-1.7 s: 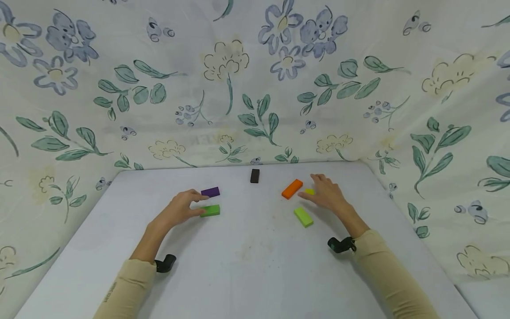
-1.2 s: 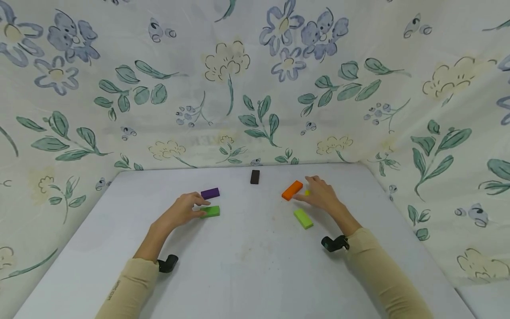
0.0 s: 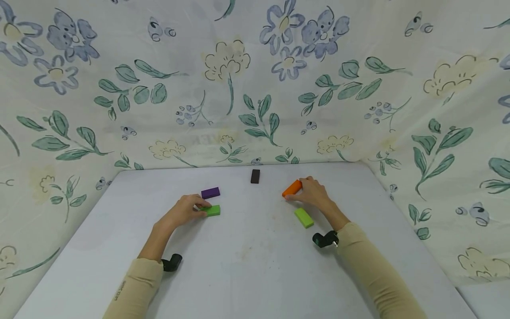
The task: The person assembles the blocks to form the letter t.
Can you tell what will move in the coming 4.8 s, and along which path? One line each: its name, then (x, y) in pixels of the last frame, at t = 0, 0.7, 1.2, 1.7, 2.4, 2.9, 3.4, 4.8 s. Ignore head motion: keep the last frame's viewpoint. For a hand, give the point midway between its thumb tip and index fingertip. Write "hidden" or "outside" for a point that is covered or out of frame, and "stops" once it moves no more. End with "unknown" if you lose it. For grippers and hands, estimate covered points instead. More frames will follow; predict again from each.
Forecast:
orange block: (292, 189) (292, 189) (292, 188) (292, 188) (291, 187) (285, 186) (277, 190) (263, 200)
right hand: (286, 191) (286, 192) (286, 192) (286, 193) (283, 191) (277, 188) (269, 191) (255, 200)

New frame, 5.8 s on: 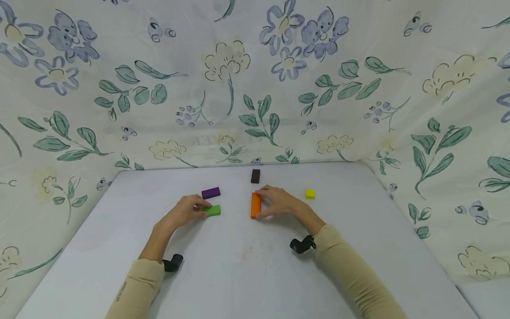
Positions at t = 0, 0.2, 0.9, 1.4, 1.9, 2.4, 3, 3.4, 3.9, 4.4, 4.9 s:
right hand: (248, 205) (246, 206) (244, 209) (244, 209) (243, 209) (242, 209) (242, 213) stops

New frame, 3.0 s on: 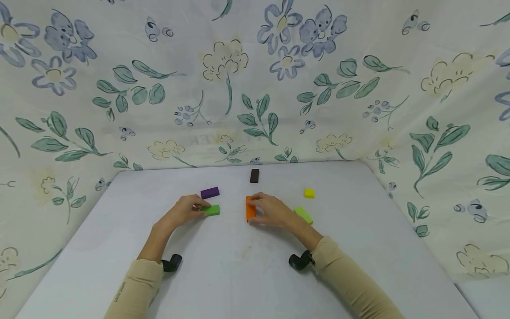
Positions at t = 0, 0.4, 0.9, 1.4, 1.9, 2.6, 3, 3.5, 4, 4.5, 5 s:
green block: (210, 211) (210, 210) (210, 211) (211, 211) (215, 210) (224, 204) (229, 198) (234, 193) (238, 192) (241, 193) (242, 193)
left hand: (199, 211) (200, 211) (200, 211) (199, 212) (203, 210) (212, 204) (218, 199) (223, 194) (228, 193) stops

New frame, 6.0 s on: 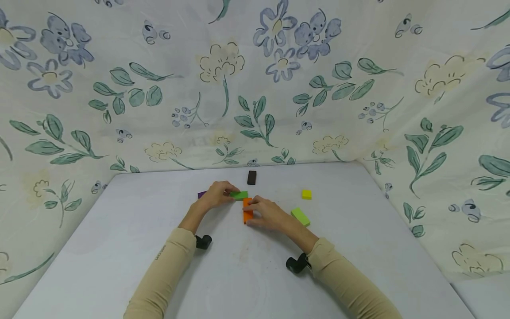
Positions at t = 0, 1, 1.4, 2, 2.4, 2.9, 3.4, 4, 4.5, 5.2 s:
left hand: (229, 196) (228, 196) (232, 197) (237, 205) (236, 208) (238, 213) stops

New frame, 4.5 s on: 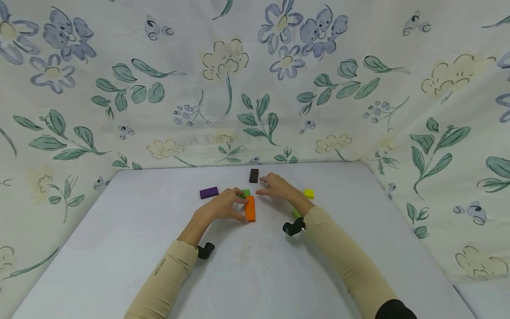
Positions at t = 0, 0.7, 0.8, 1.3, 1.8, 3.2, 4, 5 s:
right hand: (251, 187) (249, 178) (248, 177) (247, 176) (248, 176) (249, 178) (251, 177) (254, 179)

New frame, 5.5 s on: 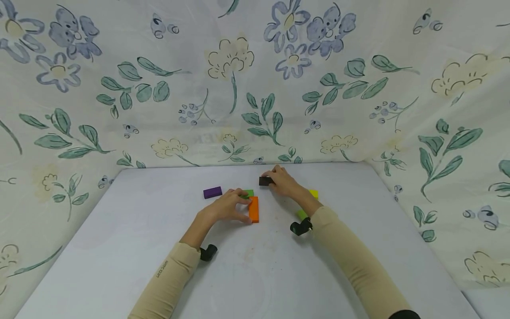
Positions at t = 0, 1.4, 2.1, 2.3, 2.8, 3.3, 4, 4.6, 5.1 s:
dark brown block: (266, 181) (263, 190) (262, 192) stops
right hand: (258, 181) (255, 190) (254, 193) (253, 193) (252, 193) (252, 194) (252, 194) (251, 195) (250, 199)

